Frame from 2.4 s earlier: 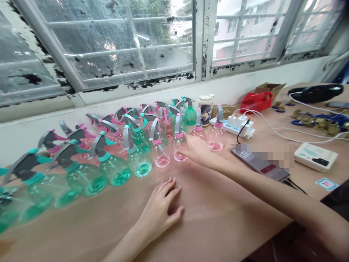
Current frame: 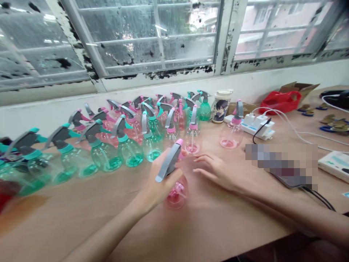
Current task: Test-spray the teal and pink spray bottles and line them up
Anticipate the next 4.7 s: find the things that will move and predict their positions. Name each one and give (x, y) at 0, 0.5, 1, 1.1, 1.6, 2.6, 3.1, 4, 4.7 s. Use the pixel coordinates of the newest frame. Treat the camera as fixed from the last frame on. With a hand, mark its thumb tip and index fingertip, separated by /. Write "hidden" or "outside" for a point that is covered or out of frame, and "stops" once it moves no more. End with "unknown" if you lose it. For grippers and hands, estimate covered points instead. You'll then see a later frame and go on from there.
right hand: (197, 172)/(194, 165) (189, 172)/(183, 166) stops

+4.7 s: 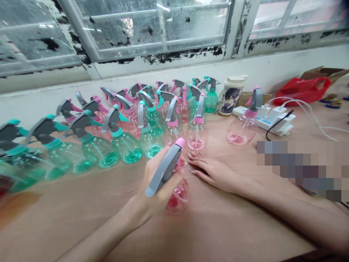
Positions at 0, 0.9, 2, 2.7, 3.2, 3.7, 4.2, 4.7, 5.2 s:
pink spray bottle with grey handle: (174, 185) (175, 183) hidden (175, 182) (175, 183) (173, 183) (174, 183) (193, 178) (226, 137)
right hand: (194, 172)/(186, 163) (194, 173)/(186, 164) (194, 172)/(187, 164) (194, 173)/(187, 163) (194, 173)/(186, 164) (194, 173)/(186, 164) (190, 205)/(185, 166) (188, 204)/(187, 166) (225, 149)/(228, 134)

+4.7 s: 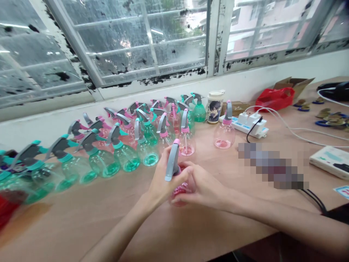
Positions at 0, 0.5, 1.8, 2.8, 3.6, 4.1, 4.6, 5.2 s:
pink spray bottle with grey handle: (179, 178) (210, 144) (205, 133) stops
pale pink spray bottle with grey handle: (225, 129) (225, 129) (225, 126) (177, 180) (143, 192) (148, 187) stops
left hand: (189, 167)/(181, 146) (186, 192)/(185, 171) (181, 187)/(182, 170) (181, 181)/(171, 153) (140, 180)/(146, 171) (149, 174)/(146, 171) (148, 174)/(149, 170) (151, 174)/(150, 169)
right hand: (176, 200)/(175, 170) (209, 153)/(212, 140) (221, 121)/(224, 116) (172, 187)/(177, 175) (174, 196)/(172, 178) (176, 194)/(173, 177) (178, 189)/(173, 176) (179, 190)/(173, 177)

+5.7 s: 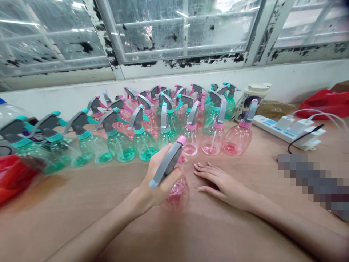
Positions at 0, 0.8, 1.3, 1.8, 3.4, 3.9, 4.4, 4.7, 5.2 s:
left hand: (179, 167)/(176, 169) (177, 168)/(175, 166) (176, 168)/(175, 165) (176, 168)/(171, 168) (175, 168)/(176, 168) (174, 168)/(177, 163) (175, 168)/(177, 164) (176, 168)/(177, 168) (180, 164)/(181, 159)

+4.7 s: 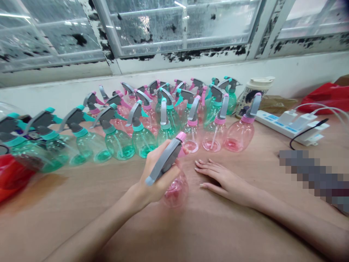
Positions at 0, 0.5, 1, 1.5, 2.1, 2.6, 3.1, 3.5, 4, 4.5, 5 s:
pale pink spray bottle with grey handle: (173, 178) (174, 176) (191, 178) (266, 171) (273, 127) (272, 123) (271, 130) stops
teal spray bottle with grey handle: (26, 148) (26, 148) (26, 148) (26, 148) (26, 148) (26, 148) (26, 148) (26, 148) (26, 165) (1, 207) (121, 210)
left hand: (177, 165)/(178, 165) (181, 161)/(182, 156) (202, 160)/(198, 149) (249, 197)/(240, 166) (226, 185)/(232, 176) (222, 178)/(229, 170) (133, 195)/(138, 184) (30, 197)/(36, 188) (33, 155)/(31, 149) (23, 198)/(14, 194) (135, 196)/(125, 163)
right hand: (203, 188)/(193, 170) (202, 188)/(193, 170) (191, 218)/(188, 168) (257, 188)/(257, 158) (264, 134)/(269, 122) (263, 133)/(268, 114) (211, 183)/(210, 160) (50, 226)/(43, 207) (27, 182)/(21, 170) (16, 223)/(15, 187) (117, 241)/(113, 197)

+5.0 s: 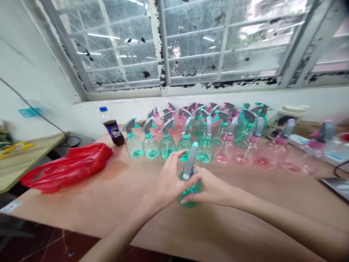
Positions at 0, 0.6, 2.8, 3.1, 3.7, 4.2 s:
teal spray bottle with grey handle: (189, 180) (226, 174) (229, 171) (230, 170) (229, 170) hidden
left hand: (197, 175)/(188, 153) (233, 163)/(236, 156) (233, 161)/(234, 161) stops
right hand: (183, 202)/(178, 175) (234, 204)/(222, 169) (236, 193)/(226, 174) stops

